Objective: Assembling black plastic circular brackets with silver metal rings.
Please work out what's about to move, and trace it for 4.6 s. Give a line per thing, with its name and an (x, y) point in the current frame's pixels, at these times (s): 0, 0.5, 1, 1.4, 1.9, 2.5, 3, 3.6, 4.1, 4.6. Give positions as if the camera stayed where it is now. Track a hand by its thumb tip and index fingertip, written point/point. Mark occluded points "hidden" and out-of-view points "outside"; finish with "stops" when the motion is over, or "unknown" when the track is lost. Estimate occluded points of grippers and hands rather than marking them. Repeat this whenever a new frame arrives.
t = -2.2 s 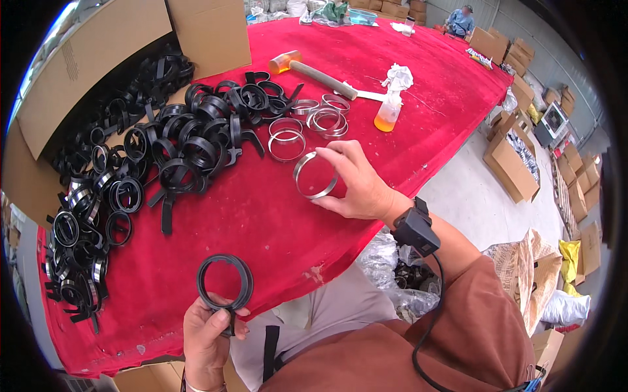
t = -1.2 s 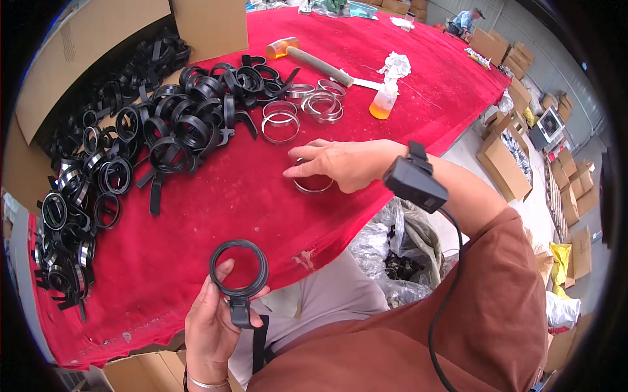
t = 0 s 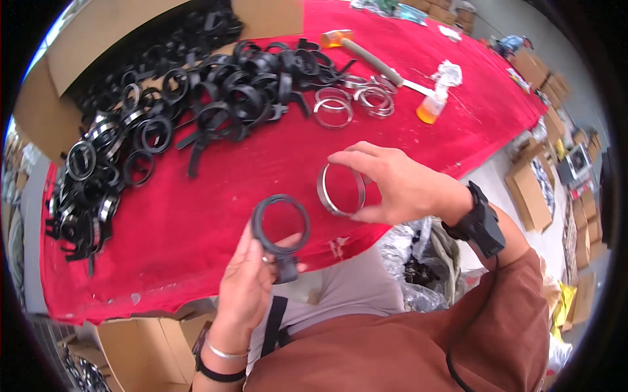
black plastic circular bracket: (281, 224) (276, 224) (250, 234) (76, 118) (102, 131) stops
silver metal ring: (341, 189) (280, 224) (247, 234) (76, 116) (102, 131) stops
black plastic circular bracket: (155, 134) (155, 134) (155, 134) (155, 134) (163, 135) (146, 159) (205, 219) (246, 226) (266, 229) (273, 235)
silver metal ring: (333, 113) (333, 113) (333, 113) (333, 113) (333, 113) (333, 113) (333, 113) (329, 115) (340, 164) (339, 172)
left hand: (251, 239)/(262, 214) (250, 239)/(259, 209) (221, 255)/(226, 230) (66, 128)/(56, 120) (181, 169)/(174, 149) (149, 180)/(147, 175) (169, 221)/(204, 225) (211, 230)/(237, 238) (233, 242)/(262, 226) (241, 244)/(264, 223)
right hand: (360, 214)/(330, 159) (301, 242)/(259, 197) (214, 175)/(237, 210) (203, 130)/(207, 125) (187, 101)/(185, 91) (223, 61)/(210, 51) (288, 178)/(285, 169) (319, 131)/(340, 96) (348, 190)/(355, 171) (358, 190)/(337, 148)

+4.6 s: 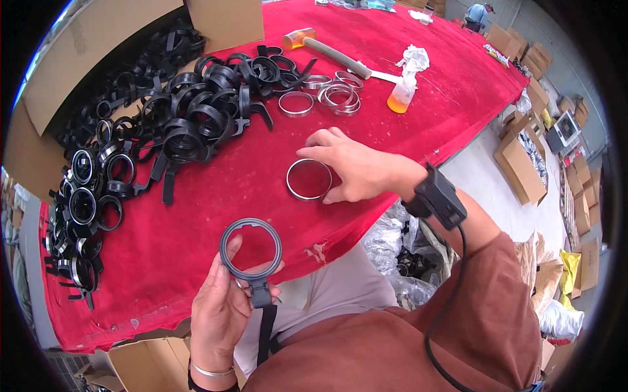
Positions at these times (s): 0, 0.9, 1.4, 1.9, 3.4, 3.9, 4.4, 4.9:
black plastic circular bracket: (82, 167) (82, 167) (82, 167) (82, 167) (94, 176) (90, 181) (69, 193) (69, 193)
silver metal ring: (82, 167) (82, 167) (82, 167) (82, 167) (94, 176) (90, 181) (68, 192) (68, 192)
black plastic circular bracket: (250, 249) (253, 230) (253, 237) (247, 246) (117, 133) (132, 113) (100, 166) (100, 166)
silver metal ring: (309, 178) (264, 234) (253, 237) (243, 246) (116, 132) (130, 114) (96, 170) (96, 170)
left hand: (216, 263)/(238, 239) (221, 245)/(236, 219) (226, 247)/(238, 220) (233, 268)/(229, 236) (141, 232)/(121, 210) (137, 229)/(117, 206) (53, 287)/(58, 272) unknown
right hand: (330, 194)/(303, 154) (294, 250)/(249, 200) (287, 250)/(231, 221) (212, 192)/(240, 223) (140, 134)/(132, 115) (162, 129)/(162, 112) (115, 156)/(112, 141) (403, 5)/outside

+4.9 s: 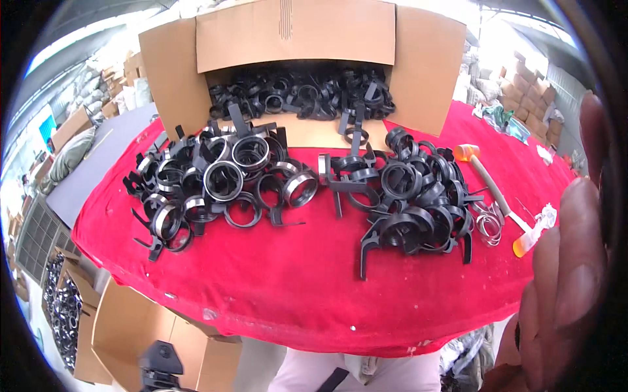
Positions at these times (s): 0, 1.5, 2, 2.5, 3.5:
right hand: (584, 213)/(587, 189) (584, 225)/(590, 203) (587, 232)/(593, 210) unknown

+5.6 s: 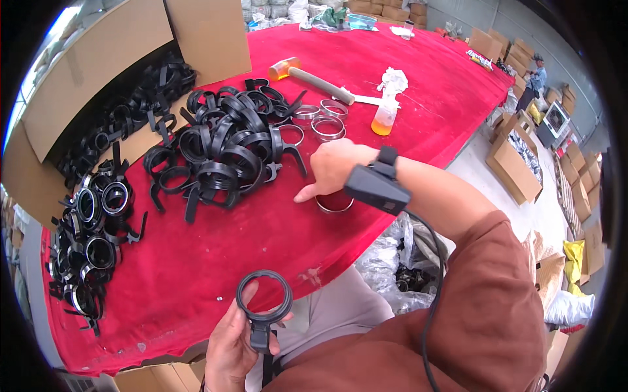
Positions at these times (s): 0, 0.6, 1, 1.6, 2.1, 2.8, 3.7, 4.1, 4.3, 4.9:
black plastic circular bracket: (264, 297) (256, 280) (269, 266) (262, 271) (251, 279) hidden hidden hidden hidden hidden
silver metal ring: (335, 197) (325, 208) (298, 241) (261, 271) (244, 280) hidden hidden hidden hidden hidden
black plastic circular bracket: (175, 178) (175, 178) (175, 178) (175, 178) (175, 178) (156, 165) (215, 246) (234, 252) (242, 257) (252, 262)
silver metal ring: (329, 125) (329, 125) (329, 125) (329, 125) (329, 125) (329, 125) (323, 131) (339, 162) (341, 176) (342, 190)
left hand: (230, 305)/(255, 285) (226, 294)/(246, 268) (243, 277)/(253, 251) (243, 281)/(248, 255) (248, 298)/(237, 266) (144, 220)/(132, 205) (229, 289)/(220, 251) (247, 296)/(222, 242) (254, 304)/(229, 244) (219, 269)/(240, 248)
right hand: (304, 203)/(334, 176) (337, 215)/(314, 198) (318, 266)/(282, 213) (288, 289)/(243, 256) (230, 222)/(250, 256) (158, 170)/(160, 150) (328, 144)/(324, 114) (346, 180)/(336, 142) (344, 202)/(343, 151) (354, 205)/(330, 163)

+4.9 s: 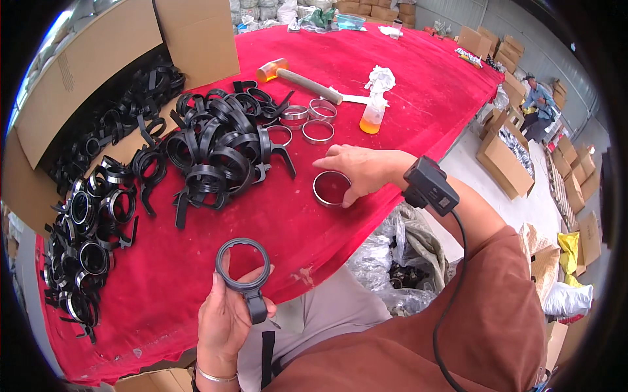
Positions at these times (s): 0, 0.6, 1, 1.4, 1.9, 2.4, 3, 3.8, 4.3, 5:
black plastic circular bracket: (243, 264) (256, 260) (250, 266) (206, 265) hidden hidden hidden hidden hidden hidden
silver metal ring: (332, 188) (260, 260) (250, 266) (206, 265) hidden hidden hidden hidden hidden hidden
black plastic circular bracket: (148, 165) (148, 165) (148, 165) (148, 165) (149, 161) (158, 241) (158, 232) (119, 248) stops
black plastic circular bracket: hidden hidden hidden hidden hidden hidden hidden (235, 236) (234, 244) (114, 223)
silver metal ring: (318, 131) (318, 131) (318, 131) (318, 131) (318, 131) (318, 131) (320, 146) (282, 203) (235, 244) (110, 223)
left hand: (210, 272)/(231, 249) (227, 266)/(243, 243) (239, 282)/(241, 250) (213, 288)/(204, 267) (106, 201)/(88, 188) (151, 260)/(173, 254) (142, 234)/(162, 229) (199, 240)/(216, 217) (212, 247)/(223, 219) (105, 239)/(115, 233)
right hand: (344, 203)/(319, 161) (287, 278)/(246, 233) (274, 289)/(233, 242) (197, 221)/(216, 246) (131, 164)/(137, 170) (242, 164)/(249, 147) (329, 160)/(314, 128) (295, 236)/(274, 175) (258, 274)/(219, 214) (178, 182)/(182, 183)

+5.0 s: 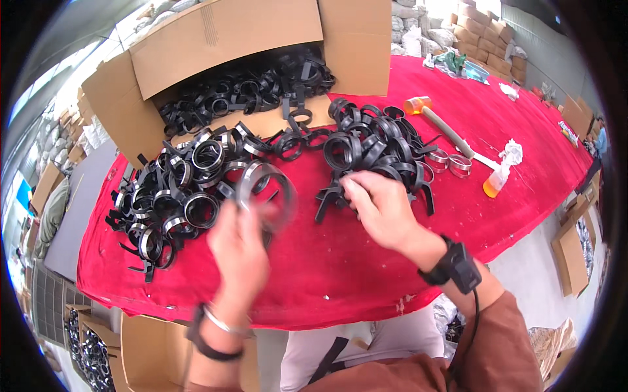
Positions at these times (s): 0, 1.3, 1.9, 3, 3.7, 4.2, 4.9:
black plastic circular bracket: hidden (318, 186) (367, 251) (388, 269) (383, 278) (292, 203) (310, 200)
silver metal ring: (459, 164) (459, 164) (452, 159) (435, 248) (383, 278) (290, 202) (307, 200)
left hand: (250, 206)/(262, 205) (309, 211)/(316, 204) (348, 268)/(356, 269) (365, 276)/(372, 254) (376, 287)/(366, 253) (280, 219)/(273, 192) (347, 314)/(349, 288)
right hand: (348, 185)/(344, 186) (332, 182)/(333, 194) (453, 175)/(460, 149) (441, 267)/(430, 229) (391, 302)/(379, 253) (324, 207)/(322, 209) (383, 231)/(371, 224)

